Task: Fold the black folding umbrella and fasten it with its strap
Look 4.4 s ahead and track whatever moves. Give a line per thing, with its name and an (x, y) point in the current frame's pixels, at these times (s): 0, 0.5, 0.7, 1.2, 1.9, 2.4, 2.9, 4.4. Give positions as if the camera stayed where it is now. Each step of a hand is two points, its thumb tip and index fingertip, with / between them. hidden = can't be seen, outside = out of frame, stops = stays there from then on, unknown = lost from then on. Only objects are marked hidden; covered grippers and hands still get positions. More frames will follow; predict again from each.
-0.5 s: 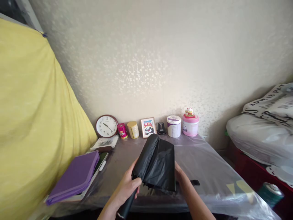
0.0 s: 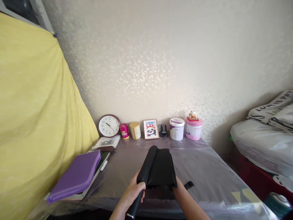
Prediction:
black folding umbrella: (156, 169) (155, 171) (157, 172) (159, 174) (158, 172) (156, 173) (154, 174) (154, 170)
left hand: (145, 186)/(144, 170) (148, 191)/(143, 172) (149, 194)/(145, 173) (149, 195)/(145, 174) (149, 196)/(145, 173) (148, 198)/(145, 175) (147, 197)/(142, 178) (150, 189)/(150, 174)

